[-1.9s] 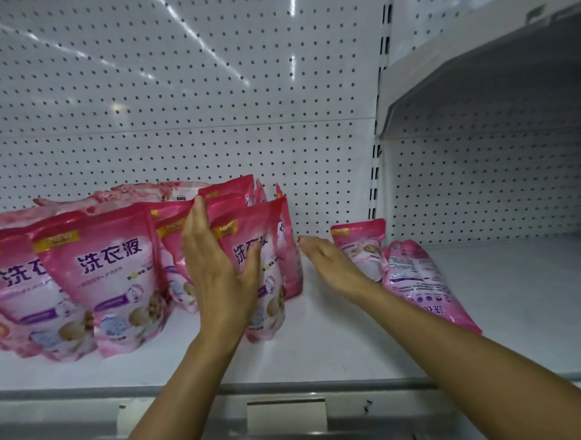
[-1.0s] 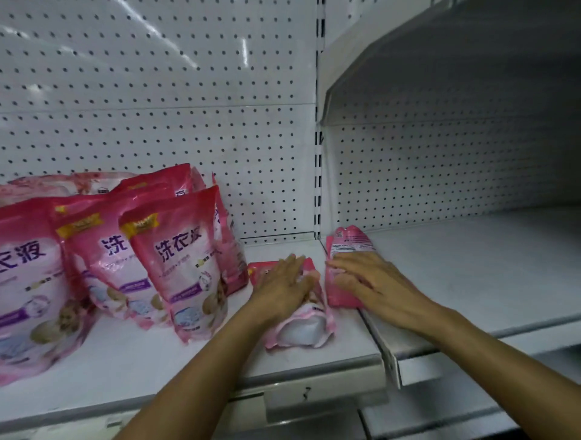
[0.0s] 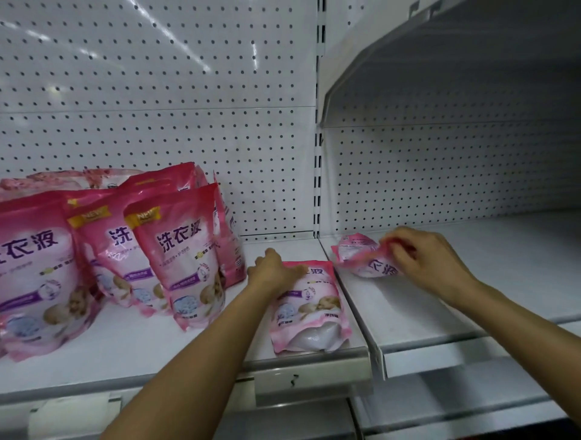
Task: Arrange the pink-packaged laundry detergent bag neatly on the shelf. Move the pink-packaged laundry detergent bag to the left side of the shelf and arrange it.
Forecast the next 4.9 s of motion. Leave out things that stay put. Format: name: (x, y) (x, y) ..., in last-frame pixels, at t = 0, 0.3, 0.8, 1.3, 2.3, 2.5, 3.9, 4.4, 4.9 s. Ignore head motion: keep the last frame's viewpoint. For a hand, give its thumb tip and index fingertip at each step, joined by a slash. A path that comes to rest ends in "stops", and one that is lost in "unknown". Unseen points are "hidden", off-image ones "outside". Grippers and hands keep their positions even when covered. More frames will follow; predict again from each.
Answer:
pink laundry detergent pouch: (307, 306) (310, 300) (248, 245) (248, 255) (244, 290) (212, 308) outside outside outside
pink laundry detergent pouch: (365, 256) (367, 235) (327, 244) (326, 244) (323, 268) (295, 282) outside outside outside
left hand: (308, 266)/(275, 259) (314, 272)/(288, 268) (258, 222)/(245, 203) (271, 267)/(249, 249) (253, 276)/(204, 250) (220, 293)/(169, 265) outside outside outside
right hand: (394, 246)/(379, 245) (390, 190)/(379, 191) (335, 185)/(331, 176) (313, 272)/(330, 243) (316, 272)/(329, 231) (293, 286)/(307, 238) outside outside outside

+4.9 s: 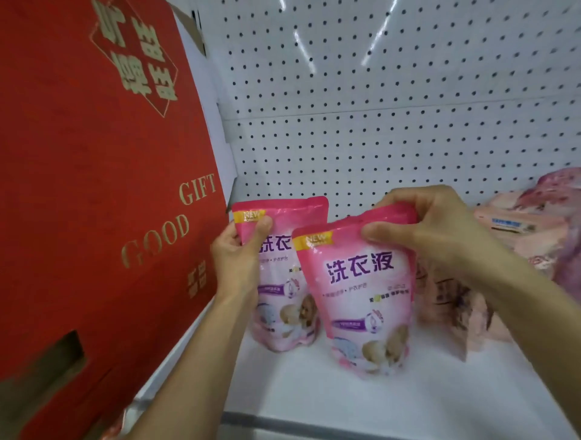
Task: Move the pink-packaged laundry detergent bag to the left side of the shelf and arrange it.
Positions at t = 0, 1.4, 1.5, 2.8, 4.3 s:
pink laundry detergent pouch: (280, 272) (275, 224) stops
pink laundry detergent pouch: (363, 290) (325, 223) (324, 224) (330, 218) (330, 218)
small peach detergent pouch: hidden hidden hidden (401, 257) outside
small peach detergent pouch: hidden hidden hidden (446, 274) outside
left hand: (273, 218)/(268, 218) (258, 179)/(270, 174) (258, 182)/(270, 173) (381, 230)/(389, 229) outside
right hand: (361, 233)/(364, 223) (330, 188)/(331, 191) (329, 186)/(329, 192) (451, 232)/(446, 233) outside

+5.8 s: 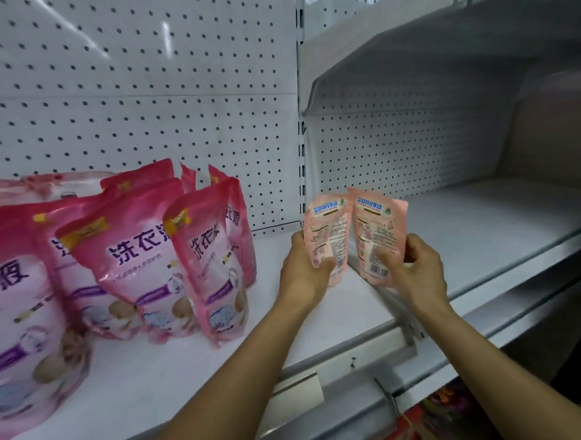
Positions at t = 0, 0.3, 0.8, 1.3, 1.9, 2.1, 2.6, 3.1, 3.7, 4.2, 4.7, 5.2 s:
pink laundry detergent pouch: (213, 263) (213, 263) (210, 264) (193, 289) (186, 330) (131, 418) hidden hidden outside hidden outside outside
pink laundry detergent pouch: (238, 227) (238, 227) (238, 227) (271, 260) (277, 290) (253, 347) outside hidden outside outside outside outside
left hand: (330, 259)/(315, 233) (315, 300)/(295, 259) (220, 270)/(204, 262) (183, 292)/(166, 274) (158, 323)/(135, 298) (75, 431)/(44, 386) unknown
right hand: (378, 249)/(385, 245) (380, 255)/(404, 231) (230, 228)/(246, 209) (284, 241)/(288, 260) (283, 295)/(284, 267) (259, 360)/(259, 315) outside unknown

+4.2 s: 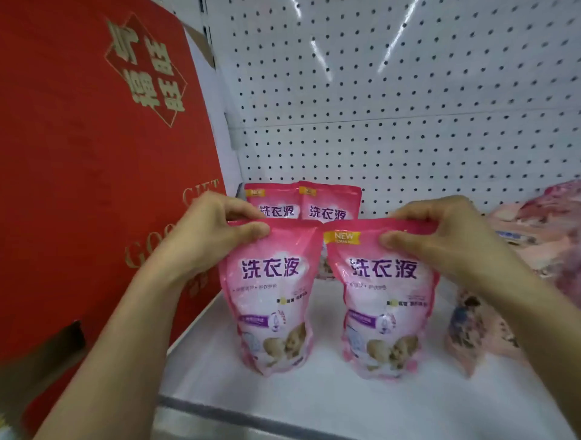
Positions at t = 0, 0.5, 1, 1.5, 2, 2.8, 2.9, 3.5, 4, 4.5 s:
pink laundry detergent pouch: (272, 295) (272, 238) (271, 244) (258, 240) stops
pink laundry detergent pouch: (383, 296) (370, 291) (318, 245) (321, 240) stops
small peach detergent pouch: (418, 233) (418, 233) (418, 233) (417, 238) (417, 243) (363, 287) (359, 293) outside hidden hidden
small peach detergent pouch: (468, 327) (468, 327) (468, 327) (468, 327) (472, 309) (429, 317) (438, 321) outside hidden hidden
left hand: (270, 231)/(271, 225) (266, 191)/(268, 192) (261, 184)/(268, 186) (296, 181)/(301, 164) (419, 234)/(418, 219) (369, 302)/(365, 283) (360, 304)/(359, 287) outside/(503, 413) unknown
right hand: (377, 239)/(379, 233) (362, 229)/(363, 232) (321, 203)/(323, 206) (352, 202)/(351, 173) (462, 242)/(492, 266) (438, 349)/(443, 316) (445, 348)/(446, 317) outside unknown

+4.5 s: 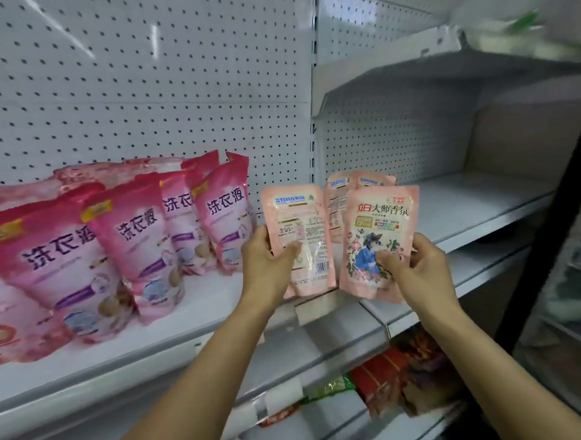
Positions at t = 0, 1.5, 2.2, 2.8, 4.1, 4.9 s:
pink laundry detergent pouch: (227, 216) (237, 235) (236, 238) (268, 226) outside outside
pink laundry detergent pouch: (141, 249) (141, 249) (148, 243) (180, 246) hidden outside
small peach detergent pouch: (299, 240) (305, 214) (305, 214) (305, 214) hidden hidden
small peach detergent pouch: (379, 243) (351, 217) (351, 217) (351, 217) hidden hidden
left hand: (296, 243)/(289, 226) (222, 230)/(227, 233) (178, 254)/(128, 248) (169, 246)/(175, 247) unknown
right hand: (380, 251)/(385, 240) (248, 263)/(270, 221) (233, 258)/(246, 233) (263, 242)/(271, 223) outside outside

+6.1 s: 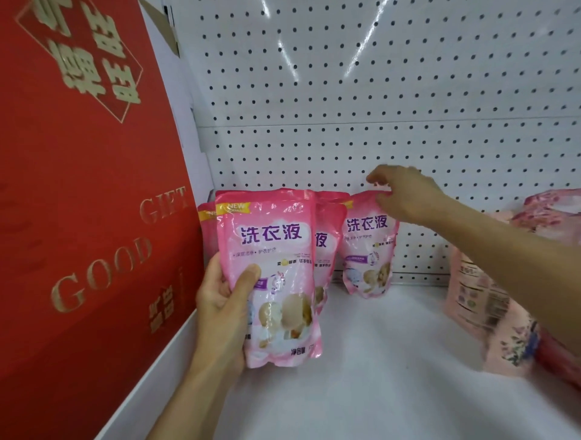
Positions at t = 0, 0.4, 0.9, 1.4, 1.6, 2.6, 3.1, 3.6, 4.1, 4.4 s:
pink laundry detergent pouch: (369, 243) (378, 195) (378, 195) (378, 195) (378, 195) (378, 195) (378, 195) (378, 195) hidden hidden
pink laundry detergent pouch: (271, 277) (341, 272) (364, 260) (367, 259) (369, 251) (369, 251) (369, 251) (369, 251) (369, 251) hidden
small peach detergent pouch: (474, 289) (474, 289) (474, 289) (474, 289) (474, 289) (420, 365) (393, 369) (399, 355) outside outside
small peach detergent pouch: (513, 336) (513, 336) (513, 336) (513, 336) (513, 336) (492, 354) (502, 358) outside outside hidden
left hand: (257, 268)/(251, 246) (327, 263)/(318, 238) (323, 273)/(305, 228) (347, 282)/(325, 237) (426, 293)/(414, 249) (426, 305)/(419, 284) (443, 434)/(394, 309) (433, 407)/(419, 379) outside unknown
right hand: (376, 194)/(370, 182) (358, 220)/(356, 206) (375, 218)/(387, 222) (395, 216)/(398, 184) (511, 221)/(475, 206) (484, 295)/(484, 268) (501, 401)/(508, 371) outside outside unknown

